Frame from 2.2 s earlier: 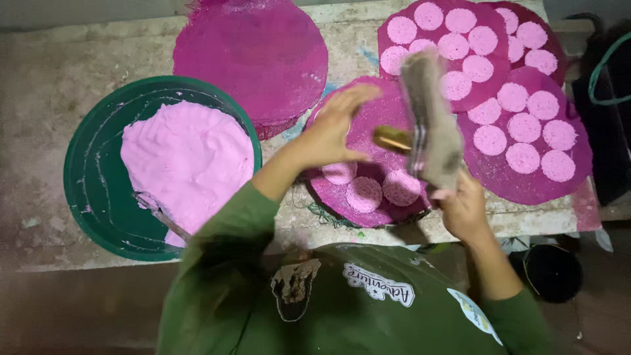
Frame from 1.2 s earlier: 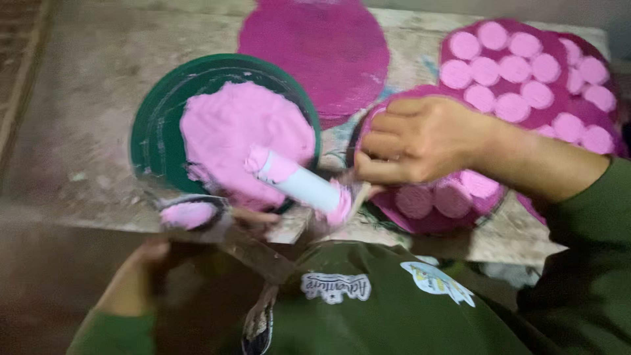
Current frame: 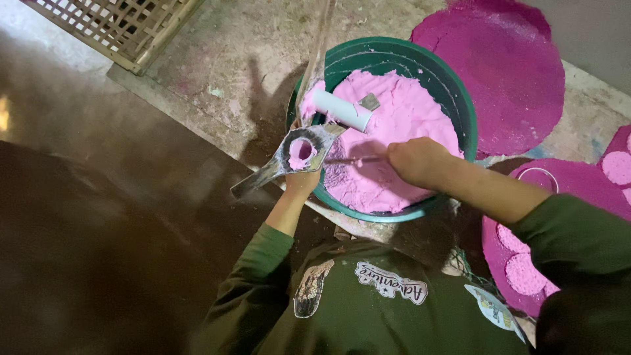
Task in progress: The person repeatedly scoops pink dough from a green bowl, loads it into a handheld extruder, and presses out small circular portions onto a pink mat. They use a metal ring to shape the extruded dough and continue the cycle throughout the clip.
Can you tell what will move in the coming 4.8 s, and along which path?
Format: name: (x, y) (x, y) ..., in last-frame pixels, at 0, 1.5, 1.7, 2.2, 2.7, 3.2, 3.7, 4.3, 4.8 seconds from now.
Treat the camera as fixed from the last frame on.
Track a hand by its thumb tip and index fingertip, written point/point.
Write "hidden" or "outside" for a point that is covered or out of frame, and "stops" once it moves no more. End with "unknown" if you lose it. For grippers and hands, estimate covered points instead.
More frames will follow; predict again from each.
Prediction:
wooden dough extruder with brass nozzle: (306, 143) (357, 154) (356, 153) (359, 145) (328, 111) (316, 102) (282, 91) (425, 235) (489, 254)
flat metal spatula: (357, 160) (411, 159) (407, 157) (397, 153) (360, 150) (366, 152) (352, 153) (345, 166) (345, 166)
left hand: (320, 151)/(316, 139) (370, 175)/(364, 136) (379, 174)/(384, 145) (366, 160)/(368, 117) (345, 127)/(326, 88) (324, 119)/(296, 67) (304, 119)/(306, 106) (392, 247)/(417, 224) (462, 250)/(487, 226)
right hand: (386, 167)/(398, 165) (474, 173)/(449, 158) (409, 179)/(402, 165) (406, 175)/(407, 165) (385, 177)/(374, 152) (382, 168)/(372, 151) (384, 161)/(364, 145) (496, 316)/(517, 305) (517, 327)/(477, 274)

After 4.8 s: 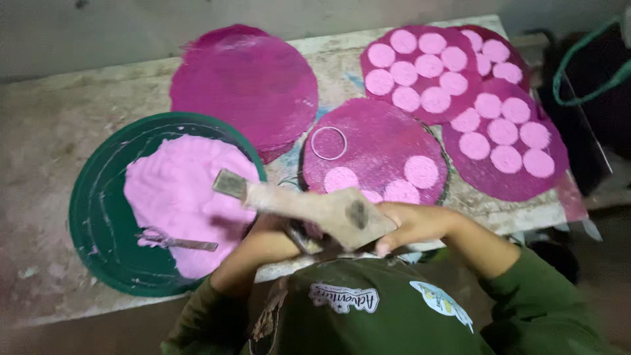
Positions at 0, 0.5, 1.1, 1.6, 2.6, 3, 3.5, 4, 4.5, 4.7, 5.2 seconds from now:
wooden dough extruder with brass nozzle: (335, 217) (489, 187) (469, 179) (482, 190) (474, 188) (389, 213) (371, 175) (374, 176) (356, 178) (371, 177) (365, 165)
thin shaping ring: (328, 143) (328, 143) (328, 143) (328, 143) (352, 192) stops
left hand: (316, 230)/(323, 196) (311, 158)/(316, 153) (339, 225)/(337, 215) (317, 174)/(317, 166) (345, 210)/(323, 164) (313, 149)/(357, 130) (296, 139)/(305, 137) (303, 143)/(313, 144) (288, 135)/(297, 140) (305, 139)/(313, 142) (301, 124)/(310, 128)
right hand: (377, 259)/(345, 235) (469, 247)/(458, 211) (455, 234)/(446, 202) (463, 245)/(451, 210) (458, 244)/(446, 212) (437, 228)/(407, 243) (404, 186)/(416, 217) (399, 188)/(419, 212) (380, 194)/(393, 211) (397, 189)/(415, 215) (387, 182)/(396, 187)

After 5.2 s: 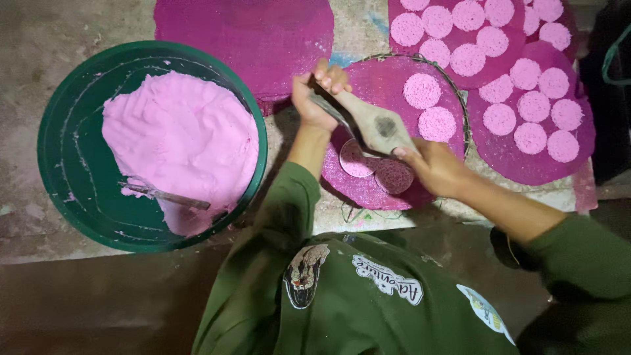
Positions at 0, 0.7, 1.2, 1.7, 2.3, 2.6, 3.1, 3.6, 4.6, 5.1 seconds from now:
wooden dough extruder with brass nozzle: (377, 128) (493, 161) (508, 166) (506, 166) (487, 157) (460, 152) (361, 125) (363, 130) (359, 121) (366, 116)
thin shaping ring: (358, 158) (357, 157) (362, 135) (335, 115) (342, 142) (346, 150) stops
left hand: (310, 72)/(320, 79) (354, 182)/(354, 125) (352, 123)/(349, 115) (312, 111)/(297, 95) (337, 172)/(348, 156) (345, 174)/(346, 144) (273, 80)/(298, 94) (287, 91)/(304, 105) (285, 73)/(304, 87) (314, 104)/(332, 121)
right hand: (397, 149)/(405, 155) (500, 203)/(465, 179) (512, 209)/(475, 187) (507, 211)/(476, 186) (498, 202)/(467, 176) (472, 195)/(437, 180) (393, 136)/(407, 160) (387, 141)/(405, 149) (384, 130)/(393, 136) (393, 130)/(398, 134)

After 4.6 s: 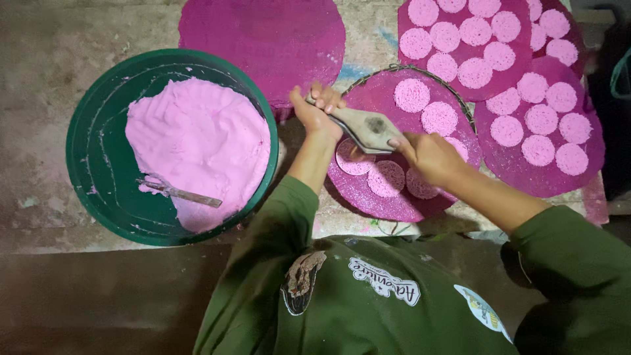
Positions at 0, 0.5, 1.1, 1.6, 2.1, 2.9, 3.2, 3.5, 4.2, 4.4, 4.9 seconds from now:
wooden dough extruder with brass nozzle: (368, 129) (374, 125) (447, 135) (504, 179) (517, 197) (317, 270) (209, 219) (193, 184) (141, 176) (139, 173) (179, 169)
flat metal spatula: (185, 194) (185, 194) (185, 194) (185, 194) (185, 194) (185, 194) (185, 194) (184, 183) (182, 165) (200, 178) (183, 157)
thin shaping ring: (355, 157) (355, 157) (352, 155) (346, 149) (401, 143) (409, 147) stops
left hand: (297, 82)/(315, 96) (324, 113)/(341, 130) (334, 167)/(344, 139) (346, 170)/(339, 115) (404, 162)/(425, 106) (299, 271)/(308, 253) (213, 242)/(226, 224) (210, 207)/(231, 190) (156, 166)/(133, 161) (156, 162)/(127, 156) (203, 163)/(168, 134)
right hand: (392, 138)/(401, 145) (401, 139)/(405, 143) (466, 171)/(435, 172) (514, 211)/(474, 206) (507, 237)/(484, 221) (361, 283)/(373, 253) (339, 211)/(350, 184) (230, 78)/(206, 76) (220, 160)/(227, 156) (247, 160)/(249, 159) (248, 133)/(238, 127)

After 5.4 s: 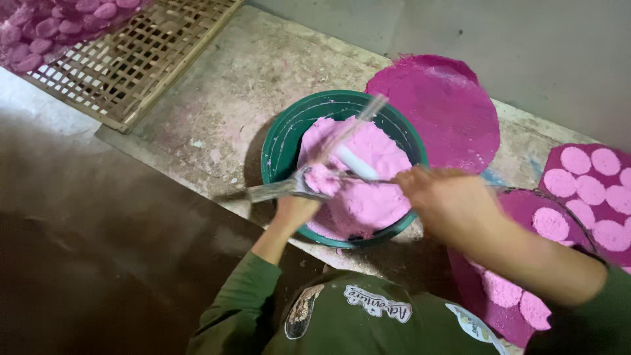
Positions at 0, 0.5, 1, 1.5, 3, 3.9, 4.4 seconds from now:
wooden dough extruder with brass nozzle: (317, 177) (308, 156) (318, 164) (319, 182) (310, 156) (310, 177) (312, 172)
flat metal spatula: (365, 179) (364, 180) (371, 178) (355, 187) (336, 187) (370, 169) hidden
left hand: (331, 190)/(328, 175) (326, 167)/(305, 131) (330, 167)/(314, 135) (333, 182)/(333, 179) (323, 165)/(314, 137) (330, 188)/(288, 136) (315, 200)/(321, 188)
right hand: (424, 195)/(415, 187) (383, 200)/(371, 178) (398, 189)/(393, 181) (400, 191)/(393, 185) (369, 209)/(359, 188) (396, 173)/(383, 177) (380, 171)/(374, 130)

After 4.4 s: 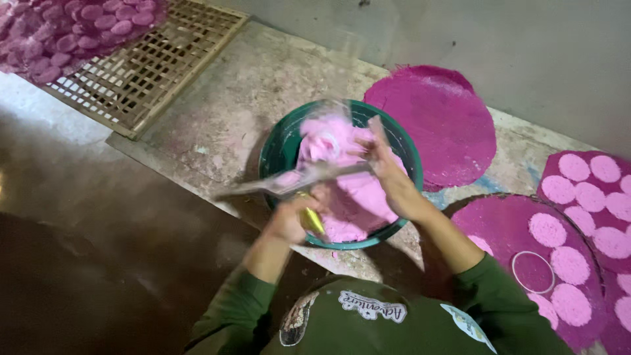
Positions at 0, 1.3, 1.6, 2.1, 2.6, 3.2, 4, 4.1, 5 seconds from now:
wooden dough extruder with brass nozzle: (311, 177) (426, 282) (435, 294) (427, 283) (318, 251) (518, 256) outside outside (527, 259)
round magenta mesh mat: (527, 269) (527, 269) (527, 269) (527, 269) (527, 269) (527, 269) (477, 255) (477, 252) (491, 255)
left hand: (313, 204)/(319, 192) (463, 257)/(459, 242) (428, 248)/(445, 239) (437, 247)/(438, 229) (341, 206)/(305, 173) (447, 239)/(441, 198) (417, 232)/(413, 206) (420, 217)/(423, 193) (478, 182)/(488, 186)
right hand: (373, 174)/(368, 135) (499, 333)/(471, 283) (474, 304)/(471, 276) (468, 256)/(476, 237) (373, 194)/(368, 174) (515, 339)/(510, 298) outside outside (566, 295)/(542, 330)

